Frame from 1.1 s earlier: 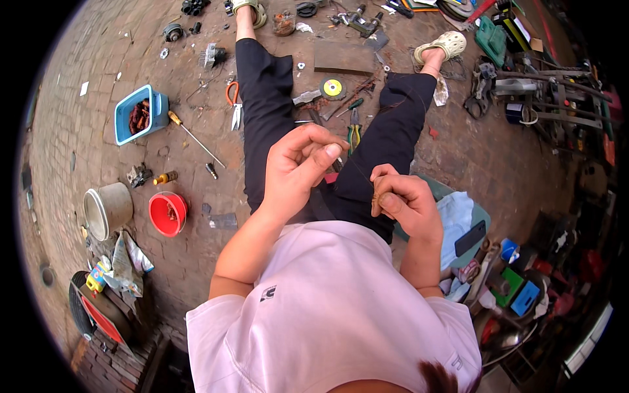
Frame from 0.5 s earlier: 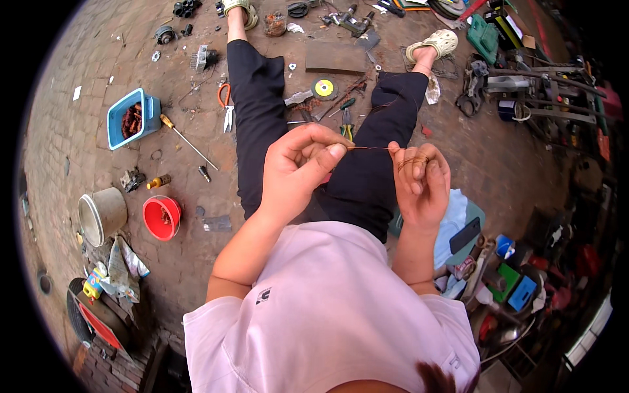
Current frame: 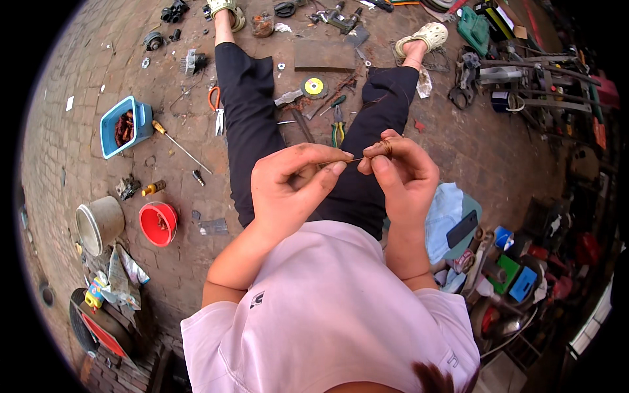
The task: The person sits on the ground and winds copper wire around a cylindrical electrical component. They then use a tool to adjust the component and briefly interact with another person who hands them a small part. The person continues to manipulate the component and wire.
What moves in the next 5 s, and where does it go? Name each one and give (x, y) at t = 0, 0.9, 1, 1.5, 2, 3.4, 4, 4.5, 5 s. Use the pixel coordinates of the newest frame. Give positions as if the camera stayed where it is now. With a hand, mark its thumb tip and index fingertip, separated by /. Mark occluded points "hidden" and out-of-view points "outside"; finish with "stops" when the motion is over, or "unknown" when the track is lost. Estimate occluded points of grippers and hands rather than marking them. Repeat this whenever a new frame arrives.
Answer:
thin copper wire coil: (385, 148) (381, 163) (386, 158) (363, 181) (368, 142) (380, 148) (368, 114) (344, 134) (360, 169)
left hand: (336, 168)/(341, 156) (347, 169)/(349, 163) (349, 167)/(353, 163) (320, 115)/(322, 112) (314, 117)/(314, 116) (314, 134)/(316, 141) (343, 166)/(344, 168) (339, 156)/(343, 153) (332, 158)/(335, 158)
right hand: (373, 159)/(370, 152) (369, 170)/(367, 166) (375, 167)/(372, 163) (381, 174)/(363, 183) (381, 134)/(365, 136) (404, 126)/(401, 158) (385, 176)/(363, 103) (368, 167)/(349, 124) (409, 159)/(345, 147)

